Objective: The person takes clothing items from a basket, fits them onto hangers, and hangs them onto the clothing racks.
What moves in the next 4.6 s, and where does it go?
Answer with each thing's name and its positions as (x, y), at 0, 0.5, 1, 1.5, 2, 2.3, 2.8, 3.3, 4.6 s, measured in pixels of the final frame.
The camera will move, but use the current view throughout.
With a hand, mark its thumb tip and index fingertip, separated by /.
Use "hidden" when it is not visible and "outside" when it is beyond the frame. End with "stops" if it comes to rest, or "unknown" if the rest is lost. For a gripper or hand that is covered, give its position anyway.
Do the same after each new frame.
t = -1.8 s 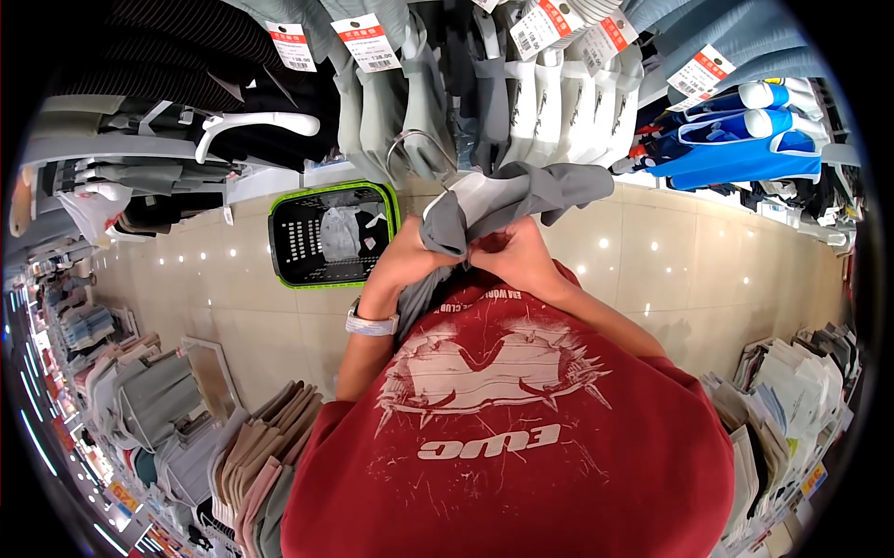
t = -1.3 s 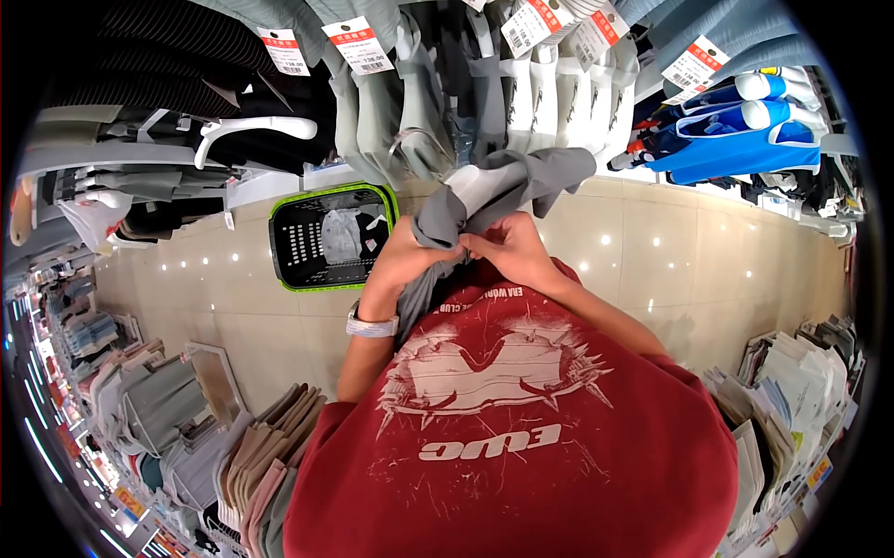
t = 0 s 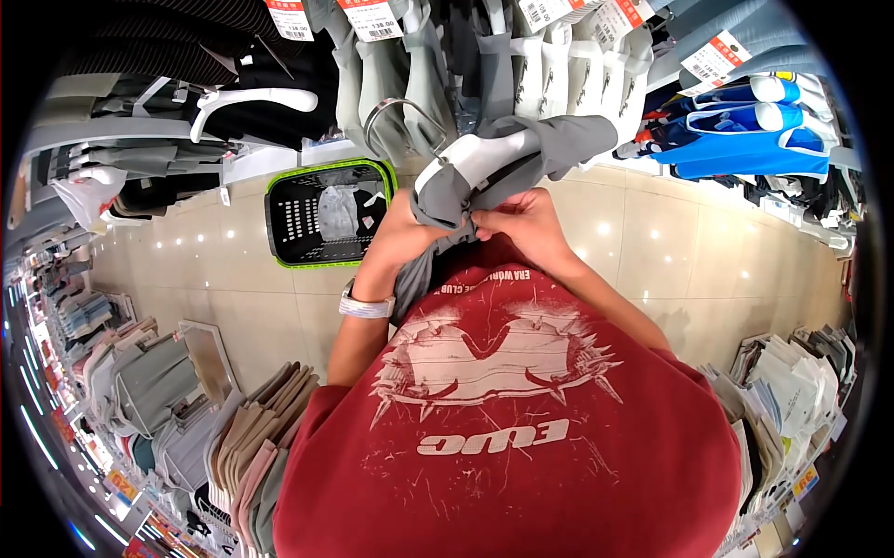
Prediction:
gray collared shirt on white hanger: (500, 176) (501, 178) (509, 177) (520, 181) (524, 180) (520, 179) (510, 167) (512, 165) (483, 165)
left hand: (463, 222)/(459, 208) (469, 224)/(464, 212) (475, 228)/(467, 208) (476, 234)/(475, 214) (473, 234)/(474, 213) (471, 234)/(474, 213) (470, 225)/(467, 198) (465, 236)/(465, 181) (436, 191)/(438, 172)
right hand: (478, 216)/(481, 219) (482, 218)/(480, 219) (489, 223)/(480, 219) (496, 227)/(488, 225) (488, 235)/(486, 227) (486, 238)/(489, 226) (490, 230)/(492, 221) (492, 218)/(507, 187) (503, 197)/(510, 209)

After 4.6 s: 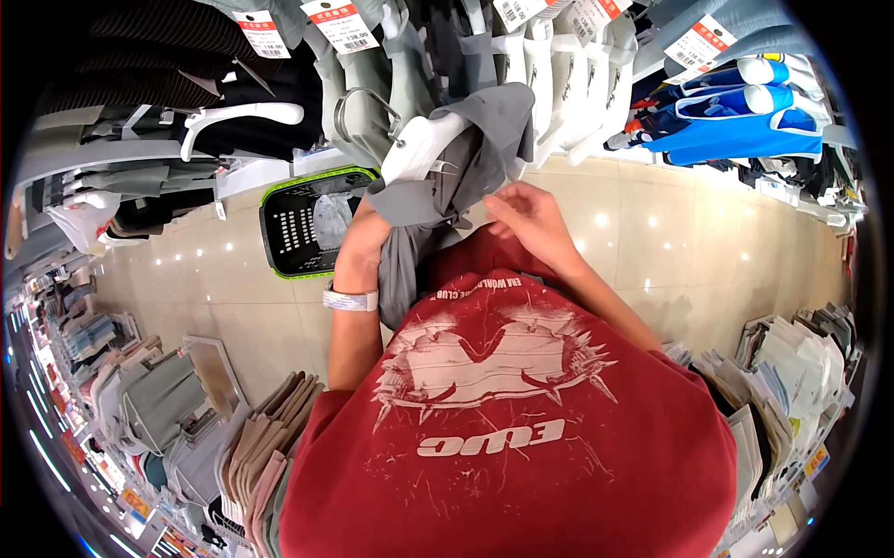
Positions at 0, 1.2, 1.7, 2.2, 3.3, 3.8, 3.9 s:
left hand: (422, 199)/(424, 179) (442, 201)/(449, 186) (444, 213)/(449, 185) (451, 214)/(452, 186) (449, 215)/(456, 195) (457, 220)/(462, 189) (460, 214)/(464, 184)
right hand: (491, 201)/(498, 212) (460, 224)/(462, 211) (472, 209)/(470, 198) (472, 213)/(482, 208) (473, 214)/(476, 215) stops

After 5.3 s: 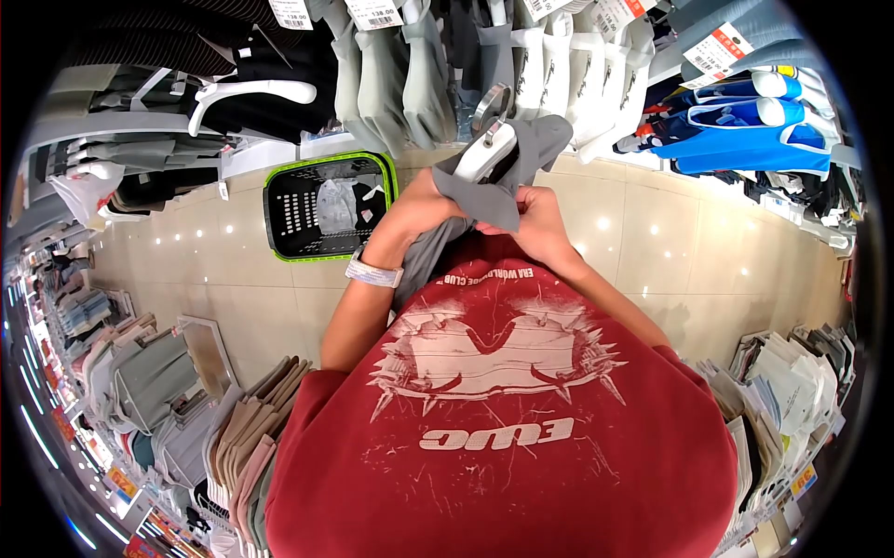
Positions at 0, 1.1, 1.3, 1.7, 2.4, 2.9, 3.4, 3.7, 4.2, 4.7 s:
gray collared shirt on white hanger: (496, 179) (498, 153) (505, 150) (490, 162) (487, 209) (491, 202) (486, 207) (499, 202) (503, 196) (512, 177)
left hand: (479, 210)/(480, 177) (451, 203)/(462, 173) (455, 208)/(465, 173) (447, 222)/(453, 156) (474, 240)/(481, 183) (490, 219)/(491, 186) (486, 221)/(470, 208) (482, 229)/(479, 215) (477, 214)/(468, 202) (481, 213)/(471, 203)
right hand: (487, 210)/(486, 211) (499, 199)/(498, 196) (508, 196)/(507, 186) (506, 218)/(502, 208) (524, 211)/(513, 203) (516, 199)/(509, 188) (513, 209)/(507, 200) (525, 191)/(506, 193) (518, 182)/(499, 182) (519, 171)/(513, 163)

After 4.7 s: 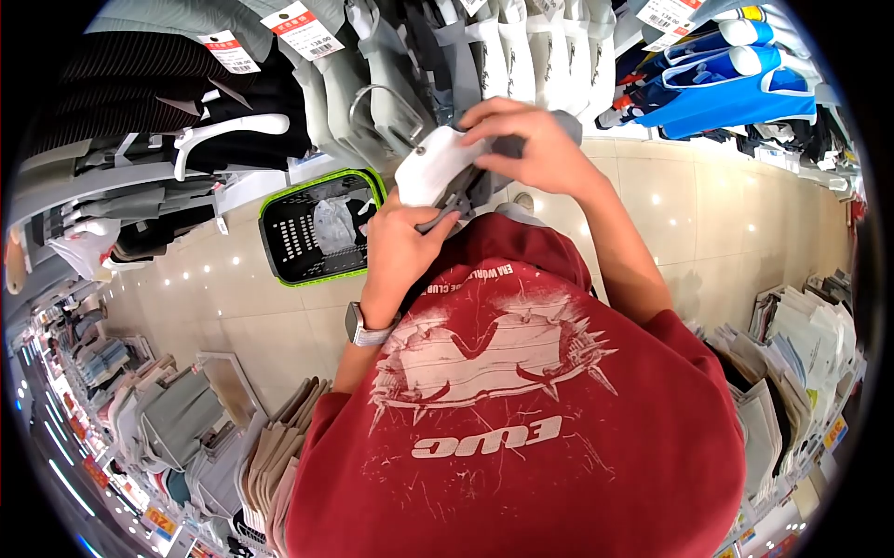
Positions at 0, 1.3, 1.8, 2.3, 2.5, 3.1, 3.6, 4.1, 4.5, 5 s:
gray collared shirt on white hanger: (478, 179) (475, 160) (477, 167) (486, 167) (488, 164) (488, 166) (499, 160) stops
right hand: (482, 172)/(475, 165) (460, 209)/(471, 213) (464, 222)/(464, 221) (470, 220)/(468, 216) (468, 216)/(469, 210) (470, 220)/(466, 216) (483, 216)/(480, 210) (476, 222)/(477, 214) stops

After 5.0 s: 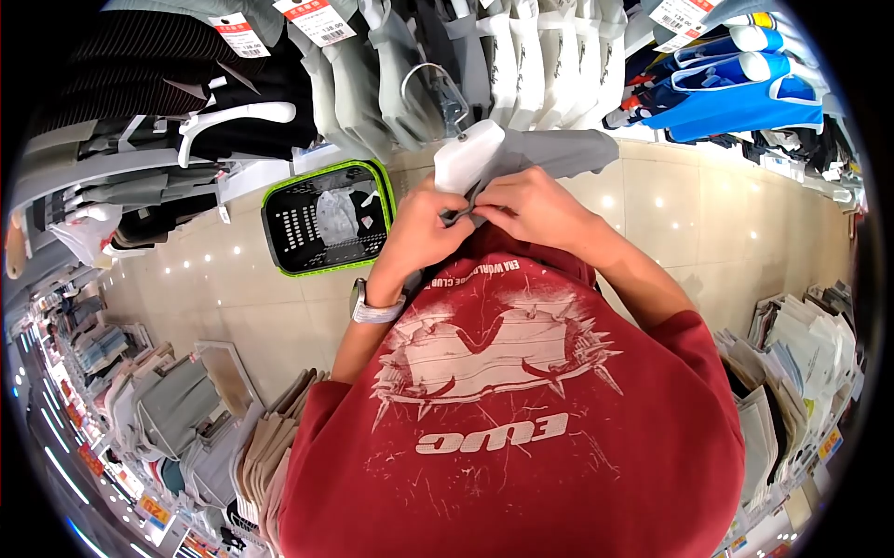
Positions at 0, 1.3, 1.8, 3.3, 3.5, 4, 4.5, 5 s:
gray collared shirt on white hanger: (511, 156) (476, 200) (463, 181) (424, 94) (435, 97) stops
left hand: (464, 219)/(465, 205) (430, 204)/(424, 171) (431, 183)/(441, 158) (395, 205)/(399, 202) (385, 223)/(388, 222) (370, 261)/(371, 260) (365, 242)/(362, 240) (381, 231)/(377, 230)
right hand: (487, 218)/(488, 208) (539, 204)/(532, 179) (552, 206)/(545, 185) (426, 65)/(449, 58) (449, 130)/(461, 133) (396, 196)/(399, 199) (377, 207)/(383, 206) (371, 220)/(373, 220)

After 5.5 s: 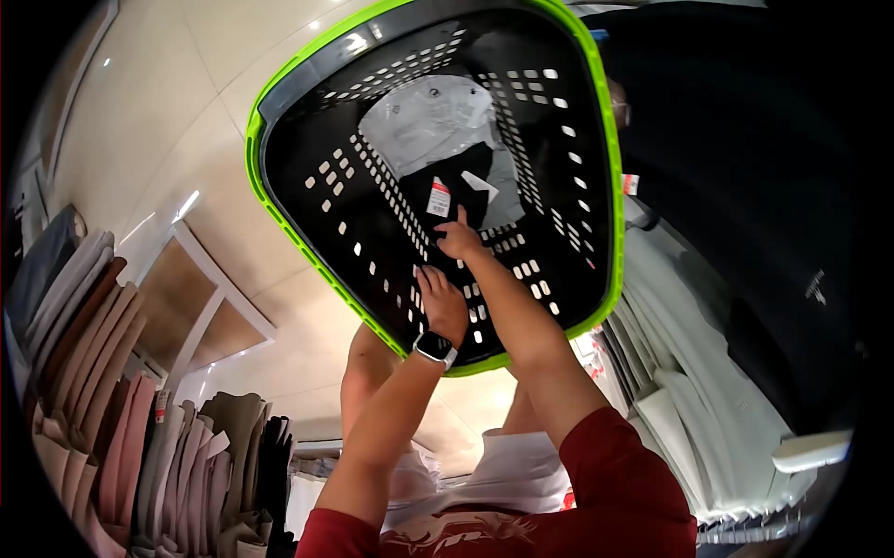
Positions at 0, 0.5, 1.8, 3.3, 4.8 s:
black garment with price tag: (447, 195) (458, 212) outside hidden hidden
left hand: (453, 293)/(440, 278) (464, 303)/(456, 300) unknown
right hand: (441, 242)/(437, 228) (470, 245)/(472, 243) outside unknown

